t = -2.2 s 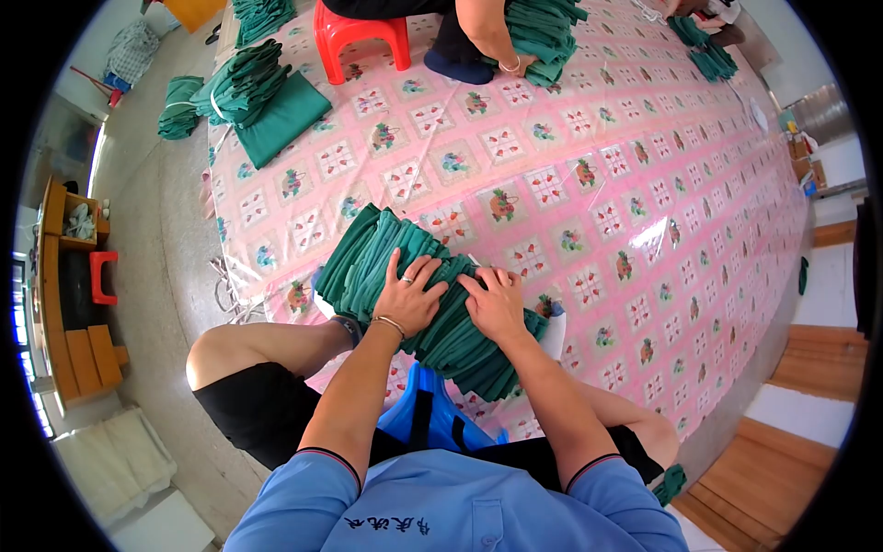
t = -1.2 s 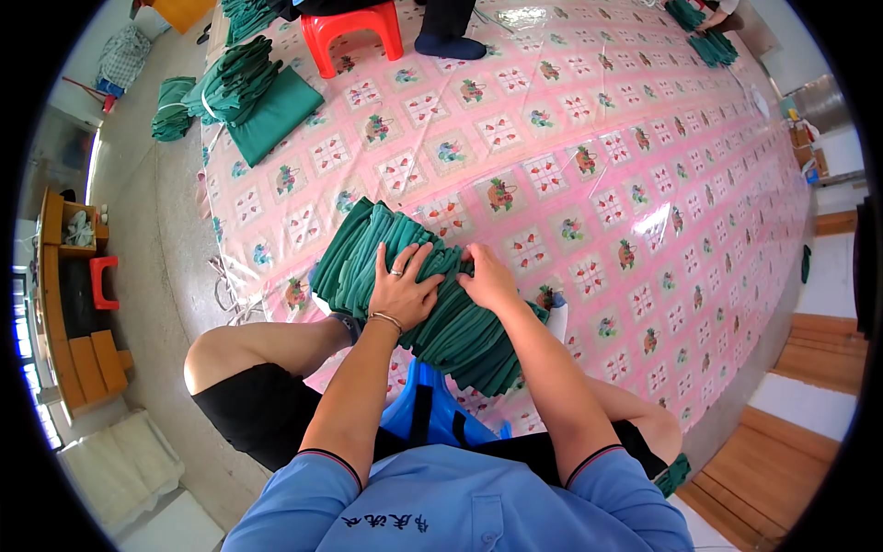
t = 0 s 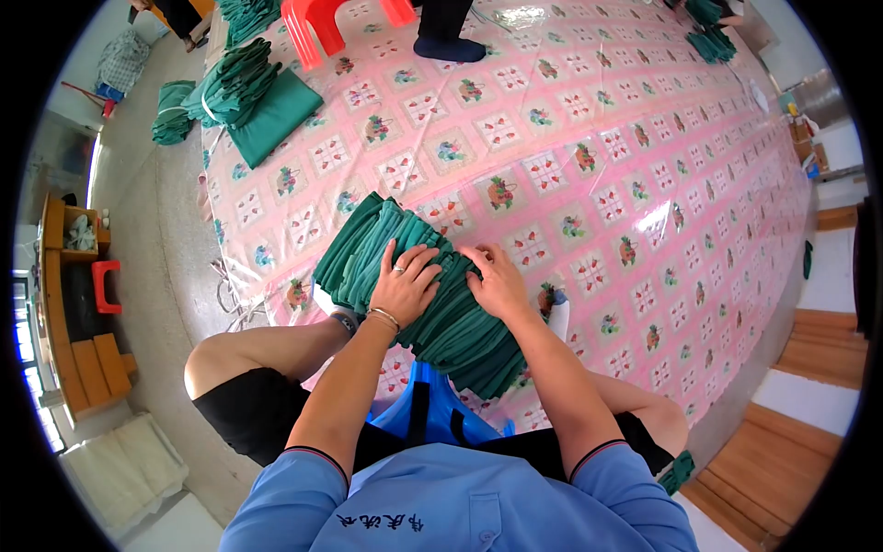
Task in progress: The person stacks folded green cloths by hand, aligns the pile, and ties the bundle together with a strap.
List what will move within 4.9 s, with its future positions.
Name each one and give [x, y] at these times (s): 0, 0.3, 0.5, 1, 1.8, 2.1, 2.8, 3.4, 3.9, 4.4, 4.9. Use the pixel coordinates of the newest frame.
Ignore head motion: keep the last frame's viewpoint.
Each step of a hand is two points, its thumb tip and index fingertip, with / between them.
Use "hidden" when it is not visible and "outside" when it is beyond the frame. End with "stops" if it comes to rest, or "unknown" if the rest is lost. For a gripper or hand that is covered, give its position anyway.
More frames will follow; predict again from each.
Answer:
left hand: [435, 285]/[437, 270] [438, 290]/[435, 269] [430, 293]/[434, 275] [413, 287]/[422, 273] [406, 278]/[418, 266] [406, 276]/[417, 266] [403, 272]/[414, 263] [401, 270]/[410, 258] [394, 263]/[406, 250] [397, 265]/[407, 254] [405, 290]/[406, 275]
right hand: [470, 274]/[466, 255] [470, 280]/[470, 265] [461, 279]/[471, 271] [460, 275]/[450, 265] [447, 282]/[437, 266] [445, 282]/[438, 266] [446, 282]/[441, 267] [442, 285]/[431, 265] [444, 281]/[440, 272] [442, 282]/[435, 271] [450, 294]/[442, 277]

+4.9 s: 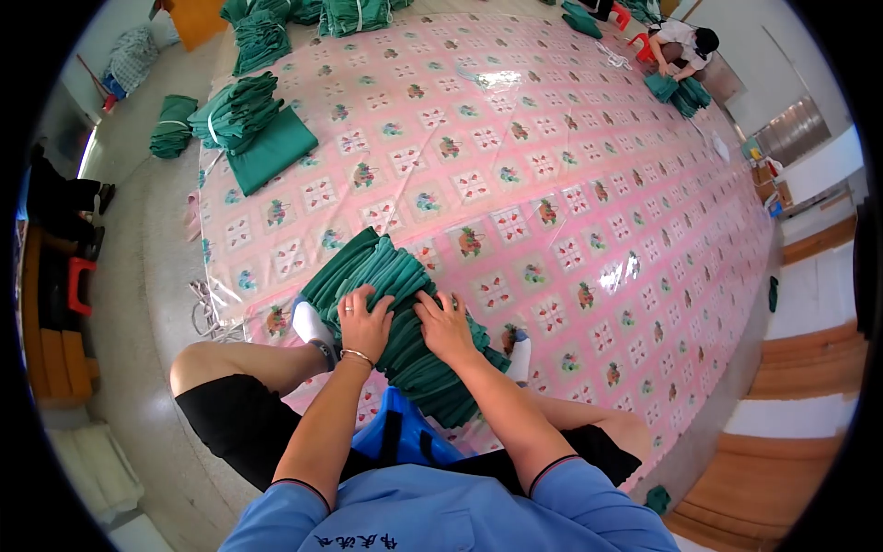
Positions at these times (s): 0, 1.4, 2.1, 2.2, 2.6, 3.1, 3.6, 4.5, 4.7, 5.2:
bundle of folded green cloths: [400, 324] [394, 329] [387, 333] stops
left hand: [386, 313]/[388, 299] [403, 345]/[383, 317] [409, 356]/[387, 319] [399, 344]/[372, 311] [383, 335]/[360, 312] [387, 347]/[375, 327] [390, 352]/[369, 327] [358, 322]/[356, 310] [365, 333]/[364, 316] [366, 334]/[361, 316]
right hand: [425, 322]/[418, 306] [427, 329]/[409, 300] [405, 319]/[382, 303] [405, 321]/[387, 305] [410, 331]/[387, 310] [404, 334]/[379, 312] [399, 330]/[381, 313] [394, 329]/[381, 318] [398, 333]/[378, 315] [383, 326]/[368, 307]

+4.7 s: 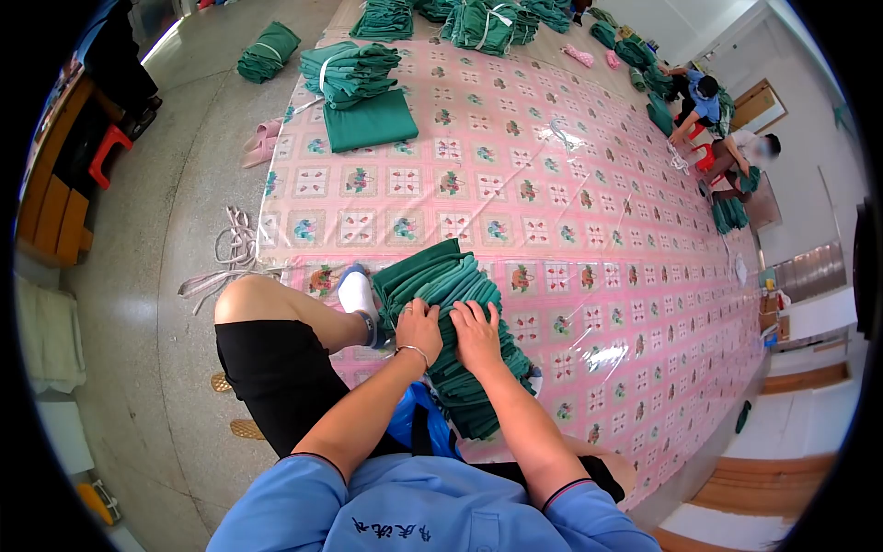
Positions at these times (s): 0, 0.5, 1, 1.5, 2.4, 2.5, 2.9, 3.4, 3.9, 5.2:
bundle of folded green cloths: [451, 335] [450, 335] [451, 335] [450, 335] [452, 336] [452, 336] [453, 336] [455, 337] [457, 338] [471, 346]
left hand: [432, 324]/[435, 308] [434, 325]/[434, 307] [439, 329]/[434, 310] [446, 335]/[435, 308] [448, 342]/[437, 308] [448, 336]/[433, 302] [444, 325]/[426, 295] [440, 326]/[424, 297] [442, 329]/[425, 303] [435, 334]/[417, 306]
right hand: [463, 333]/[453, 312] [454, 323]/[448, 302] [454, 325]/[448, 302] [453, 323]/[447, 301] [458, 326]/[447, 304] [457, 327]/[447, 305] [456, 325]/[446, 303] [450, 321]/[433, 293] [452, 326]/[432, 293] [423, 290]/[414, 271]

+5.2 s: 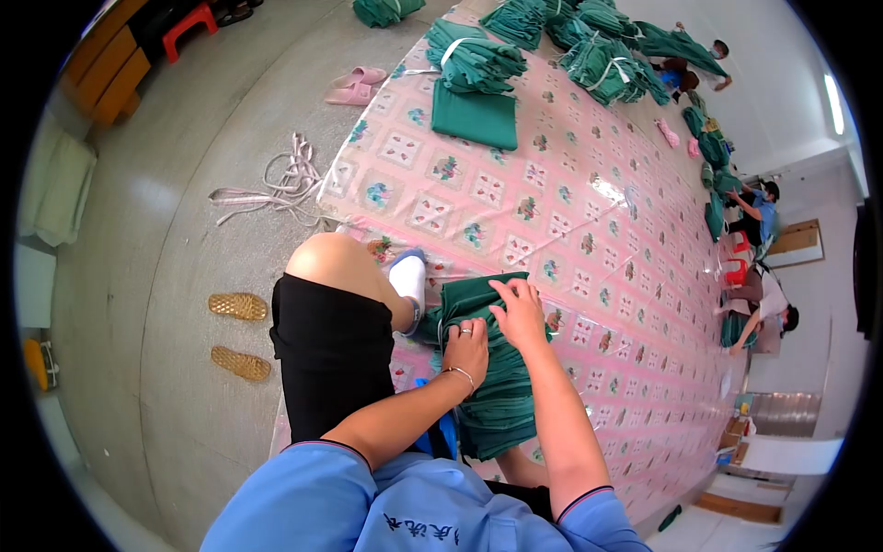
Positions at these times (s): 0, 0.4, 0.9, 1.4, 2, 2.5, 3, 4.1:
bundle of folded green cloths: [490, 366] [494, 369] [493, 382] [465, 393] [471, 388] [462, 369] [462, 369] [460, 353]
single folded green cloth: [475, 116] [475, 116] [475, 116] [475, 116] [504, 123] [474, 204] [730, 185] hidden
left hand: [484, 351]/[479, 319] [481, 349]/[477, 320] [482, 332]/[469, 295] [432, 145]/[442, 131] [474, 138]/[480, 130] [419, 200]/[421, 197] [382, 191]/[379, 188] [477, 344]/[474, 280]
right hand: [495, 309]/[495, 289] [483, 312]/[480, 304] [487, 333]/[484, 323] [478, 331]/[477, 309] [496, 261]/[496, 262] [472, 223]/[473, 209] [713, 248]/[709, 248] [505, 441]/[510, 442]

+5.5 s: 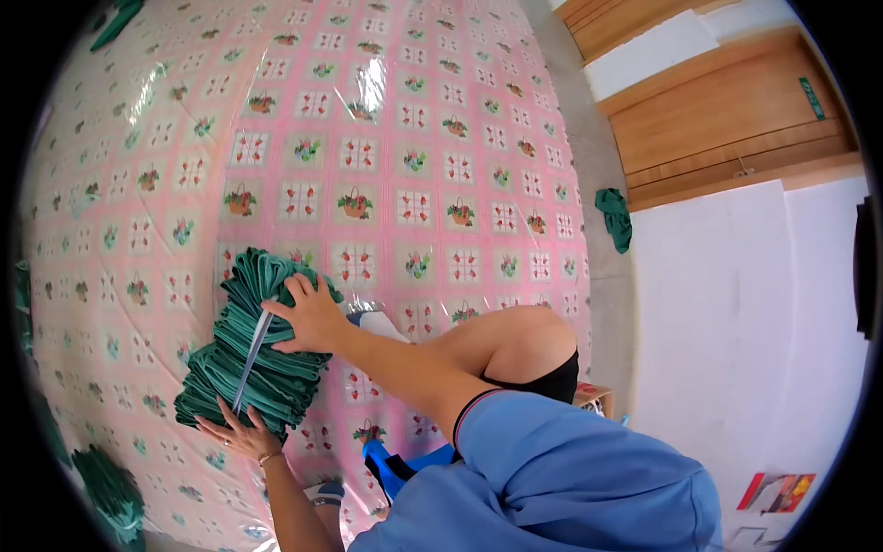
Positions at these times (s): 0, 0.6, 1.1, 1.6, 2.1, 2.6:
bundle of folded green cloths: [258, 348] [264, 344] [253, 338] [269, 389] stops
cardboard box of straps: [593, 403] [593, 403] [593, 403] [593, 403] [585, 426] [585, 367]
left hand: [246, 402]/[217, 395] [272, 363]/[232, 346] [284, 386]/[243, 378] [274, 413]/[277, 429] [303, 444]/[287, 447] [307, 447]/[279, 445]
right hand: [280, 348]/[269, 303] [524, 344]/[525, 319] [538, 340]/[542, 323] [607, 384]/[612, 377] [548, 435]/[549, 435] [614, 323]/[607, 322]

